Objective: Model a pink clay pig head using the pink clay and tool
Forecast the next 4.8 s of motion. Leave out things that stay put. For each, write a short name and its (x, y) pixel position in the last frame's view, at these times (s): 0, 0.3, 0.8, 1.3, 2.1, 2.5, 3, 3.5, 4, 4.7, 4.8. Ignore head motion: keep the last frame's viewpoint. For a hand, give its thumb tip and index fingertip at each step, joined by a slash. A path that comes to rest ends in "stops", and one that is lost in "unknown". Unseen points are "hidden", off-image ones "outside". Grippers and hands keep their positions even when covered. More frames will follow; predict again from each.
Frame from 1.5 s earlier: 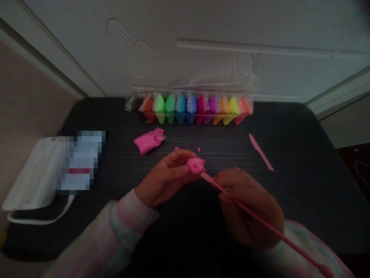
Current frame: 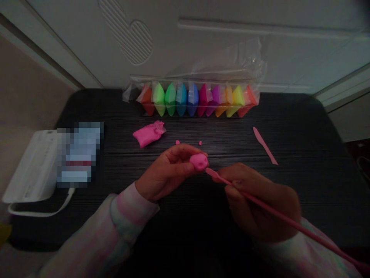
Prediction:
thin pink sculpting tool: (263, 205) (263, 205) (262, 206) (260, 207) (259, 200) (260, 202) (258, 202) (260, 205) (259, 204) (288, 189) (298, 179)
left hand: (197, 168)/(200, 153) (197, 168)/(200, 153) (199, 169)/(202, 155) (200, 170)/(203, 155) (196, 164)/(200, 150) (198, 164)/(202, 151) (196, 162)/(201, 150) (196, 162)/(202, 150) (199, 165)/(203, 153) (192, 157)/(199, 145) (191, 157)/(199, 144)
right hand: (223, 191)/(223, 197) (223, 188)/(221, 201) (221, 191)/(219, 201) (218, 189)/(216, 198) (225, 189)/(222, 189) (222, 188)/(218, 191) (222, 188)/(220, 193) (221, 190)/(220, 201) (222, 186)/(219, 197) (261, 184)/(248, 184) (257, 173)/(242, 172)

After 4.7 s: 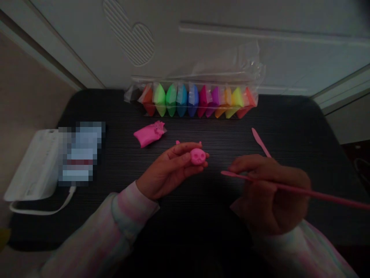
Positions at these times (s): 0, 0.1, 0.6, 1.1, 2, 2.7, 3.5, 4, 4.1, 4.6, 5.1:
pink clay pig head: (198, 156) (197, 156) (195, 154) (195, 152) (176, 156) (187, 158) (202, 157) (201, 158) (202, 158) (194, 150) (188, 146)
thin pink sculpting tool: (283, 187) (292, 177) (231, 138) (227, 137) (230, 136) (236, 137) stops
left hand: (192, 156)/(199, 145) (191, 156)/(199, 144) (195, 167)/(199, 144) (197, 162)/(193, 145) (173, 148)/(181, 149) (184, 153)/(192, 151) (201, 171)/(204, 151) (202, 168)/(206, 153) (201, 168)/(206, 154) (197, 161)/(199, 146) (191, 154)/(191, 140)
right hand: (258, 183)/(246, 183) (254, 172)/(241, 171) (232, 142)/(229, 132) (232, 139)/(229, 131) (234, 138)/(231, 138) (222, 156)/(221, 136) (202, 165)/(204, 152) (202, 166)/(202, 151) (203, 165)/(201, 151) (203, 159)/(205, 138) (200, 147)/(198, 141)

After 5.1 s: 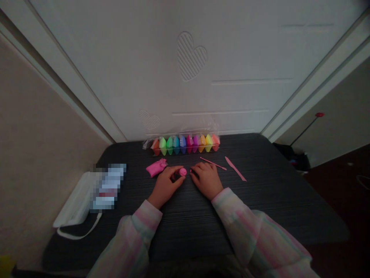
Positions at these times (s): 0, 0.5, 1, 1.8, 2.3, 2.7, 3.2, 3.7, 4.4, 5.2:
left hand: (185, 177)/(184, 168) (186, 177)/(186, 169) (188, 176)/(187, 168) (187, 177)/(186, 169) (186, 176)/(187, 168) (186, 174)/(187, 162) (188, 175)/(186, 160) (188, 176)/(191, 165) (187, 173)/(186, 166) (187, 174)/(186, 166)
right hand: (192, 173)/(190, 169) (196, 169)/(194, 169) (197, 169)/(196, 169) (197, 170)/(196, 169) (197, 170)/(194, 166) (191, 176)/(187, 167) (192, 174)/(187, 167) (193, 177)/(188, 167) (199, 168)/(195, 164) (197, 170)/(195, 168)

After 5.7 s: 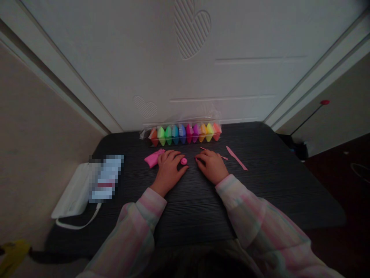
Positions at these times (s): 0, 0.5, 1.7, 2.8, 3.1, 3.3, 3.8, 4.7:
pink clay packet: (153, 158) (153, 158) (153, 158) (153, 158) (153, 158) (153, 158) (162, 160) (180, 163)
left hand: (187, 167)/(185, 157) (187, 167)/(184, 155) (176, 163)/(178, 162) (186, 165)/(185, 163) (188, 169)/(187, 169) (189, 171)/(188, 168) (181, 170)/(177, 155) (180, 168)/(179, 154)
right hand: (197, 160)/(195, 159) (197, 160)/(195, 157) (198, 160)/(197, 160) (192, 162)/(189, 161) (189, 167)/(185, 168) (188, 169)/(186, 174) (192, 163)/(192, 166) (188, 171)/(187, 169)

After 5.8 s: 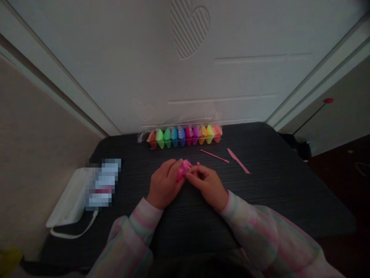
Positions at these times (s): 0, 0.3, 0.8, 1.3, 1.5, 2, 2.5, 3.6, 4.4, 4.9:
pink clay packet: (183, 170) (184, 171) (182, 173) (184, 178) (184, 177) (182, 176) (177, 191) (178, 192) (187, 162) (180, 159)
left hand: (183, 173)/(182, 162) (187, 176)/(185, 162) (189, 180)/(184, 162) (191, 185)/(187, 169) (190, 183)/(186, 168) (191, 186)/(189, 170) (187, 185)/(193, 192) (182, 182)/(198, 198) (176, 169)/(175, 161) (182, 169)/(180, 169)
right hand: (186, 175)/(187, 177) (190, 174)/(192, 176) (199, 171)/(188, 169) (193, 177)/(190, 173) (192, 178)/(189, 172) (193, 175)/(189, 170) (193, 188)/(185, 186) (191, 180)/(186, 186) (201, 165)/(193, 164) (191, 181)/(178, 165)

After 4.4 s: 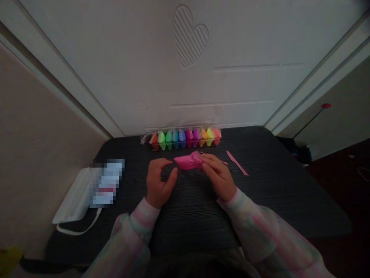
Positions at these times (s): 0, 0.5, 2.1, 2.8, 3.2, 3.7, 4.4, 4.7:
pink clay packet: (188, 161) (181, 159) (181, 162) (180, 163) (181, 168) stops
left hand: (177, 169)/(176, 161) (183, 169)/(181, 169) (186, 177)/(188, 180) unknown
right hand: (201, 166)/(193, 165) (192, 181)/(179, 165) (189, 173)/(186, 174) (190, 171)/(188, 171) (192, 172)/(189, 166) (191, 175)/(187, 173) (190, 176)/(184, 171) (191, 173)/(188, 173)

